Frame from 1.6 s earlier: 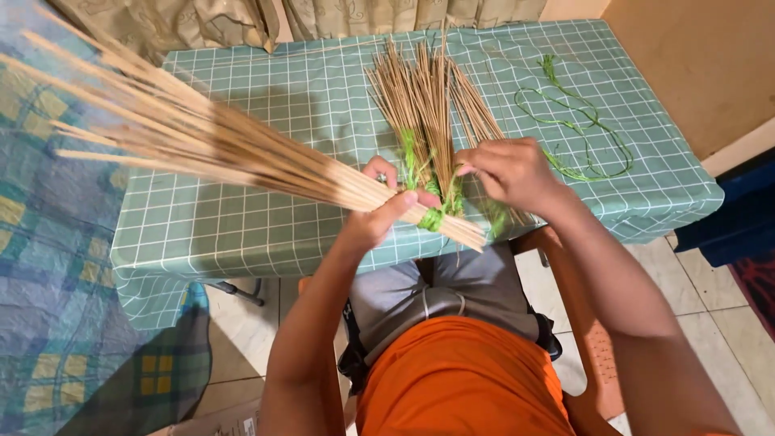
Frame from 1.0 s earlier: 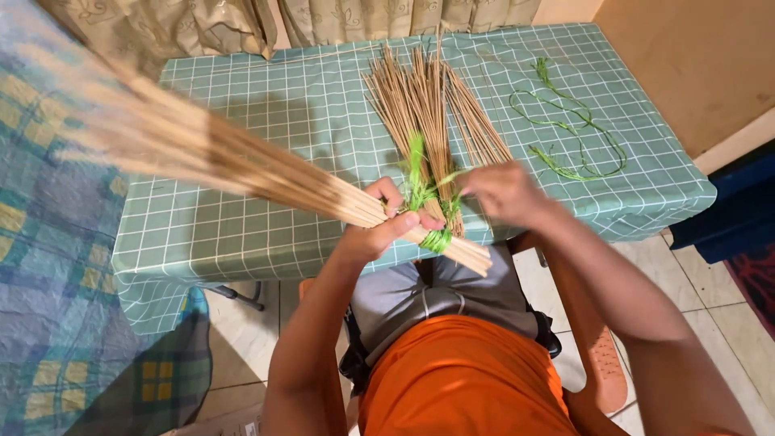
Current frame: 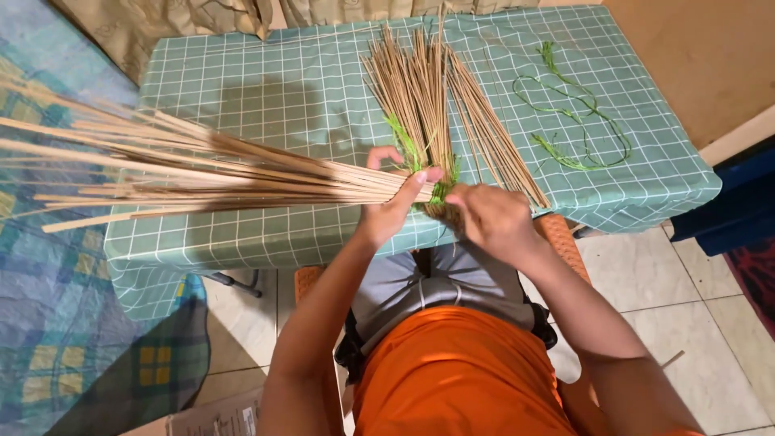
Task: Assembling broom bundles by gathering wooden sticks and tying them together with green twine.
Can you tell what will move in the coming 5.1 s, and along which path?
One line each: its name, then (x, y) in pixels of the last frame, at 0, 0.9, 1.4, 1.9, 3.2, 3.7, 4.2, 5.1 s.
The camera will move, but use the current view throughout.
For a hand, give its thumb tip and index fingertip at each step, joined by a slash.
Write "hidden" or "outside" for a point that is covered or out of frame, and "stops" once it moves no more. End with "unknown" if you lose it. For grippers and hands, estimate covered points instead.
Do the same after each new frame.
stick bundle tied with green twine: (272, 177) (263, 194) (266, 201) (267, 180) (273, 179) (278, 145) (333, 113) (381, 118)
left hand: (427, 172)/(405, 161) (405, 171)/(398, 153) (418, 183)/(418, 171) (410, 173)/(405, 168) (416, 174)/(418, 173) (395, 163)/(393, 166) (419, 178)/(415, 181) (391, 163)/(378, 161)
right hand: (454, 198)/(458, 201) (427, 184)/(429, 164) (420, 177)/(430, 166) (424, 185)/(411, 177) (428, 187)/(432, 187) (429, 202)/(435, 211) (412, 245)/(423, 217) (468, 168)/(469, 165)

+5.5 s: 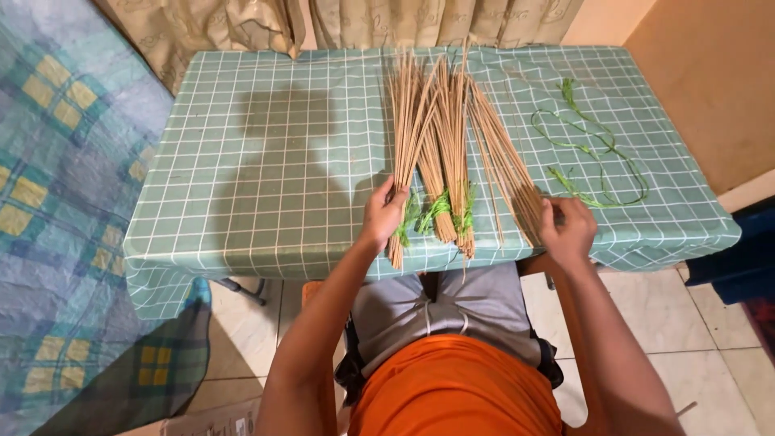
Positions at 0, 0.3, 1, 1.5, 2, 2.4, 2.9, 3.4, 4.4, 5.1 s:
stick bundle tied with green twine: (404, 151) (402, 157) (428, 156) stops
bunch of loose wooden sticks: (501, 157) (501, 157) (501, 157) (501, 157) (501, 157) (501, 157) (501, 157) (416, 158) (412, 153) (426, 156)
left hand: (405, 189)/(391, 178) (395, 180)/(387, 170) (395, 164)/(398, 162) (419, 156)/(419, 153) (399, 182)/(418, 190) (411, 192)/(422, 195) (445, 193)/(454, 186) (414, 186)/(434, 193) (439, 197)/(449, 204) (436, 197)/(447, 203)
right hand: (544, 202)/(547, 205) (545, 205)/(546, 206) (533, 214)/(536, 210) (527, 216)/(544, 196) (542, 216)/(546, 201) (567, 198)/(569, 191) (485, 235)/(482, 237) (436, 289)/(433, 249) (497, 225)/(501, 213) (536, 208)/(532, 207)

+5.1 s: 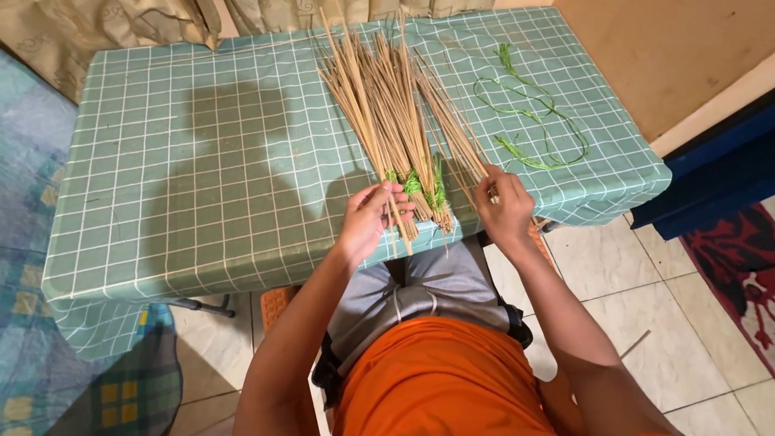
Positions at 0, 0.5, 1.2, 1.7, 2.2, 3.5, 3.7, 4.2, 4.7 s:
bunch of loose wooden sticks: (372, 139) (378, 145) (364, 144) (363, 140) (357, 135) (357, 142) (354, 140) (375, 142) (369, 138)
left hand: (387, 182)/(399, 186) (393, 193)/(409, 196) (372, 185)/(389, 185) (372, 182)/(381, 187) (370, 180)/(380, 183) (360, 184)/(376, 172) (366, 182)/(383, 188) (388, 191)/(400, 207) (391, 188)/(403, 204)
right hand: (488, 179)/(484, 179) (429, 237)/(426, 238) (394, 300)/(390, 278) (416, 255)/(421, 240) (474, 201)/(479, 201) (400, 292)/(393, 272) (398, 291)/(395, 266) (403, 265)/(405, 252) (502, 184)/(514, 177)

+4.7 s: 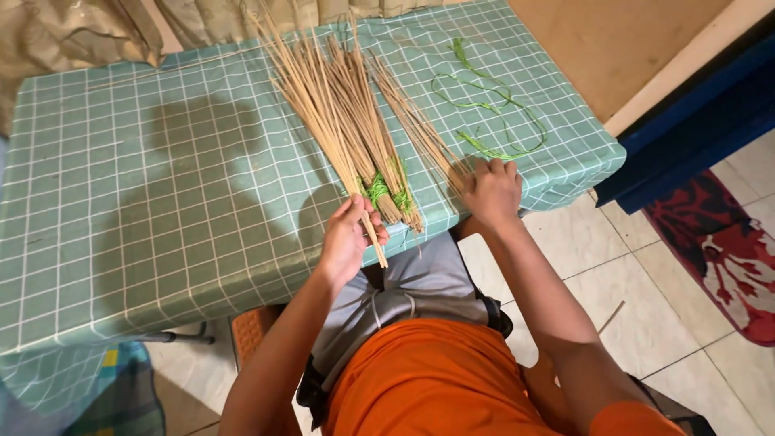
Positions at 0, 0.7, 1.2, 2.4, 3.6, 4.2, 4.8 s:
bunch of loose wooden sticks: (329, 145) (320, 144) (327, 140) (319, 132) (341, 144) (322, 142) (306, 136)
left hand: (357, 195)/(370, 209) (363, 191)/(373, 201) (364, 192)/(380, 195) (334, 186)/(348, 212) (369, 189)/(377, 205) (348, 189)/(360, 204) (320, 189)/(341, 210)
right hand: (468, 178)/(479, 170) (483, 159)/(482, 157) (400, 252)/(401, 256) (468, 184)/(469, 163) (393, 273)/(388, 269) (376, 288)/(372, 276) (438, 185)/(444, 175)

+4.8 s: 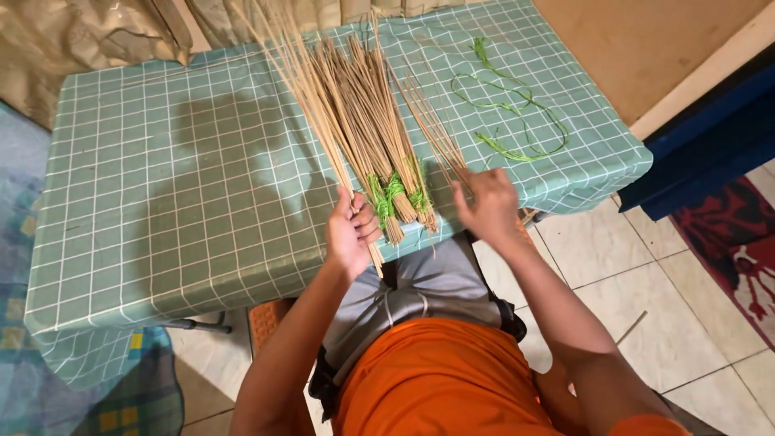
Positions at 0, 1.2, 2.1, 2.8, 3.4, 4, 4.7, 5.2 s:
bunch of loose wooden sticks: (325, 133) (335, 132) (341, 143) (344, 144) (340, 131) (336, 132) (335, 132) (348, 131)
left hand: (336, 186)/(356, 207) (346, 184)/(363, 207) (361, 193)/(383, 195) (355, 192)/(375, 206) (352, 189)/(370, 205) (352, 190)/(369, 205) (354, 195)/(370, 210) (379, 196)/(391, 199)
right hand: (454, 186)/(460, 175) (466, 188)/(471, 199) (399, 248)/(409, 262) (389, 280)/(397, 264) (451, 194)/(468, 169) (472, 197)/(479, 185) (479, 182)/(483, 178) (405, 230)/(400, 249)

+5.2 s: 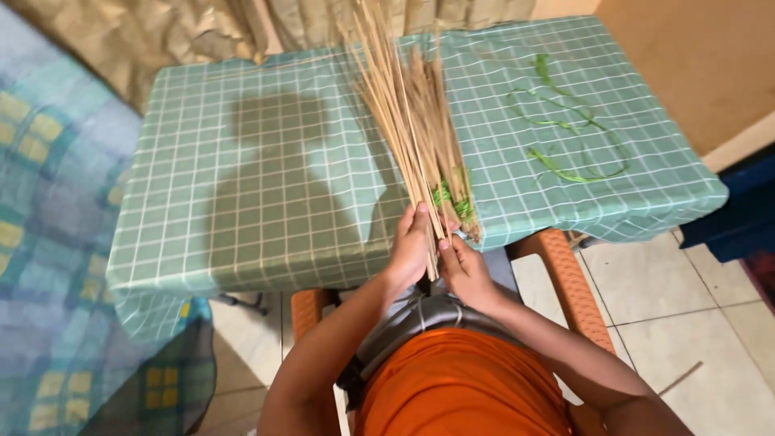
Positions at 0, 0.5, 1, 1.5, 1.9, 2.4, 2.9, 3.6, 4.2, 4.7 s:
bunch of loose wooden sticks: (402, 139) (378, 153) (392, 154) (377, 150) (395, 154) (394, 150) (426, 147) (323, 221) (316, 214) (321, 219)
left hand: (424, 204)/(436, 209) (388, 190)/(411, 197) (398, 197)/(416, 206) (389, 198)/(410, 204) (410, 195)/(418, 216) (409, 201)/(419, 226) (427, 210)/(441, 222) (429, 209)/(441, 215) (410, 202)/(425, 210) (408, 206)/(424, 211)
right hand: (446, 241)/(439, 259) (425, 287)/(420, 268) (423, 285)/(429, 274) (429, 276)/(432, 271) (430, 280)/(438, 270) (422, 269)/(431, 269) (430, 259)/(427, 251) (460, 225)/(467, 230) (585, 196)/(583, 163) (568, 159)/(567, 153)

